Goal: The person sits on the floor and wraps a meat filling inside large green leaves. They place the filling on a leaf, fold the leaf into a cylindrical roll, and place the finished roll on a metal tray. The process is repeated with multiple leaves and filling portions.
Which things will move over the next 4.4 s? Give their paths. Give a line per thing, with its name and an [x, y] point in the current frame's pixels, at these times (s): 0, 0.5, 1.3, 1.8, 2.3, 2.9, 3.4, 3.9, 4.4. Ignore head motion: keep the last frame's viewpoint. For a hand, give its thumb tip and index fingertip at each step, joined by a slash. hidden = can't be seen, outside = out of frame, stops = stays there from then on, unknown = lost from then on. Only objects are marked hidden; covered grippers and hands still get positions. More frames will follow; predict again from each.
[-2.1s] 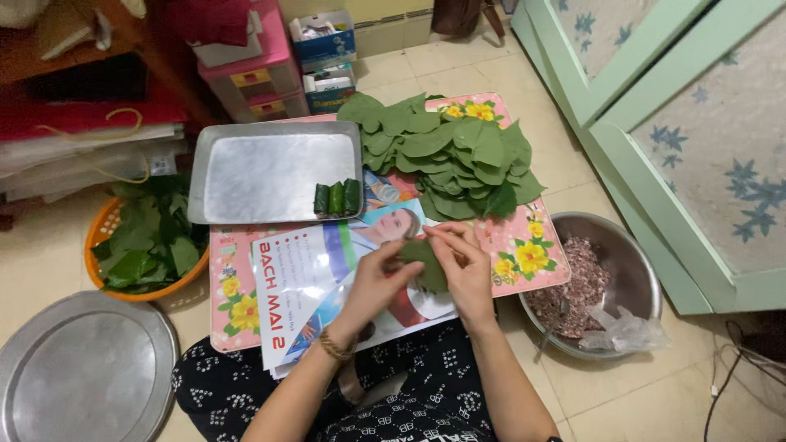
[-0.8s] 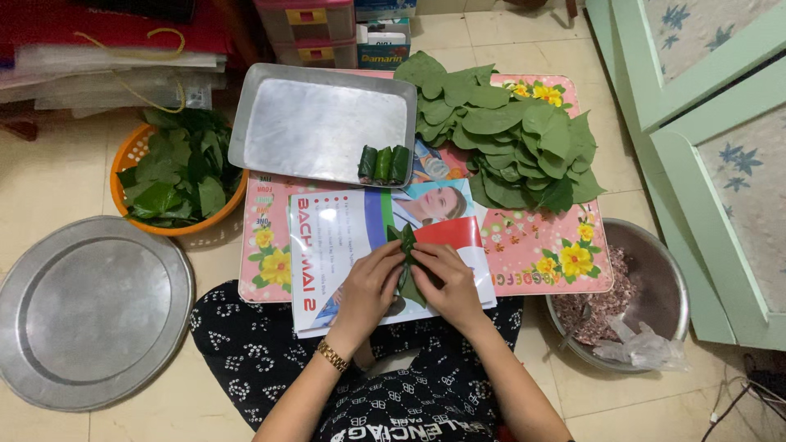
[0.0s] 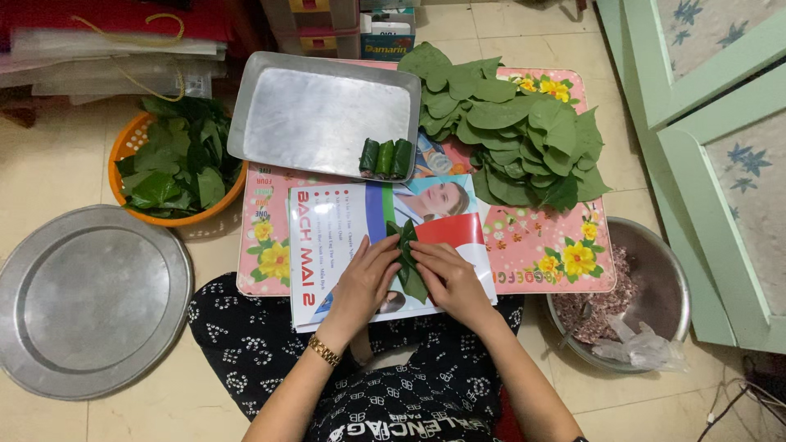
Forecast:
metal spoon: [572, 328] [572, 328] [572, 328] [572, 328] [572, 328] [572, 328] [619, 302] [572, 303] [605, 314]
right hand: [420, 268]/[412, 253] [422, 269]/[411, 253] [423, 271]/[412, 259] [422, 277]/[415, 262] [437, 311]/[429, 300] [581, 348]/[598, 313] [619, 306]/[619, 299] [566, 297]/[565, 288] [608, 310]/[595, 302]

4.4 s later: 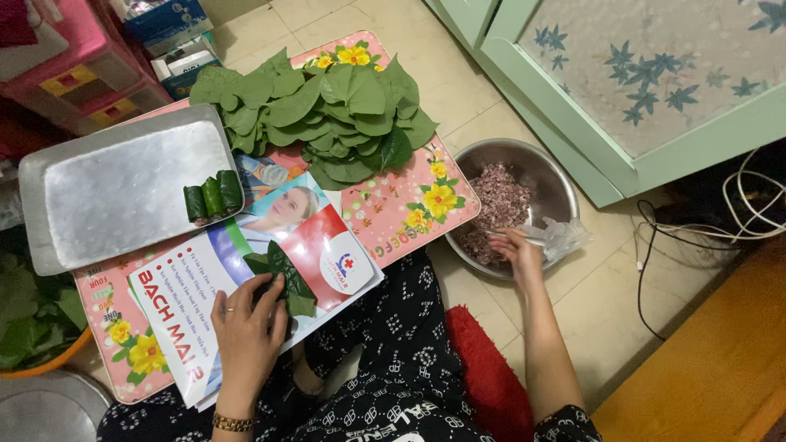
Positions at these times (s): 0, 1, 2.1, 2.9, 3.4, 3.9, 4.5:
green wrapping leaf: [282, 277] [288, 289] [291, 288] [295, 286] [291, 291] stops
metal spoon: [510, 237] [333, 248] [458, 218] [489, 272] stops
portion of minced meat filling: hidden [281, 263] [269, 267] stops
left hand: [283, 307]/[281, 280] [284, 311]/[280, 287] [289, 311]/[280, 285] [289, 307]/[285, 283] [278, 314]/[275, 301] [266, 277]/[252, 270] [256, 278]/[249, 261]
right hand: [511, 232]/[499, 230] [348, 241]/[336, 242] [484, 221]/[475, 211] [491, 260]/[497, 237] [296, 266]/[288, 252] [294, 262]/[282, 248] [280, 281]/[270, 260]

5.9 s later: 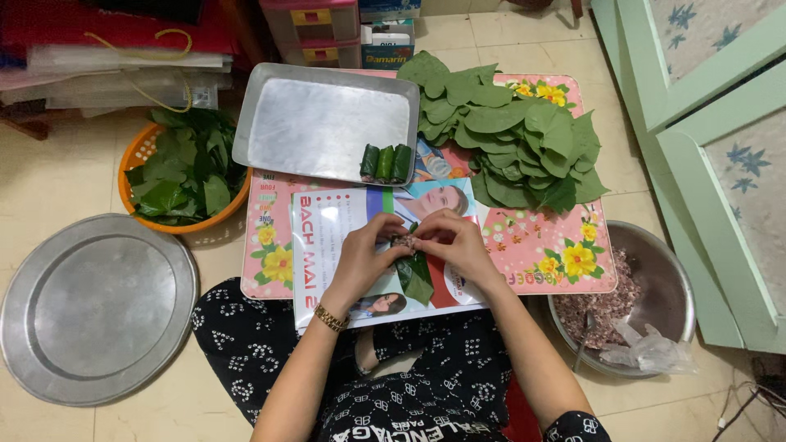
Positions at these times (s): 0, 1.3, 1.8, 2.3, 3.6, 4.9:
left hand: [409, 250]/[400, 225] [407, 258]/[402, 227] [413, 269]/[409, 238] [417, 277]/[412, 244] [399, 262]/[404, 239] [406, 265]/[407, 240]
right hand: [420, 245]/[418, 234] [428, 262]/[428, 255] [428, 271]/[429, 264] [427, 266]/[421, 250] stops

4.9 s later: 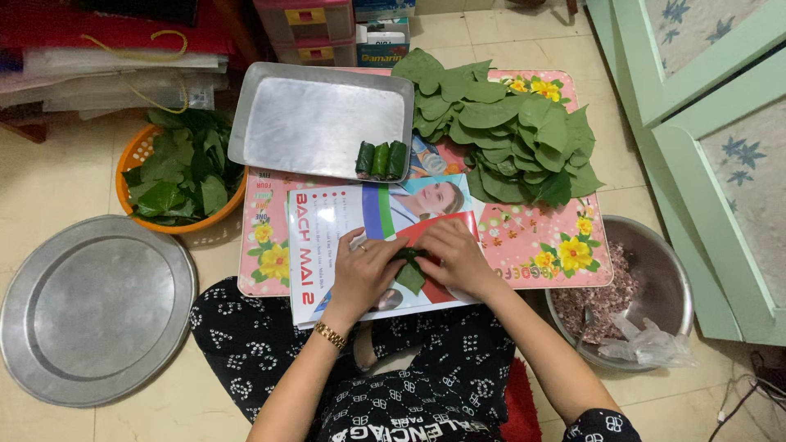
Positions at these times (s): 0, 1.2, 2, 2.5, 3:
green wrapping leaf: [409, 264] [410, 267] [413, 272] [417, 282] [414, 264]
left hand: [404, 262]/[404, 237] [411, 276]/[407, 241] [411, 276]/[410, 254] [416, 294]/[414, 275] [417, 276]/[411, 259]
right hand: [419, 260]/[422, 248] [418, 269]/[416, 253] [420, 282]/[423, 269] [428, 295]/[428, 272] [441, 285]/[435, 256]

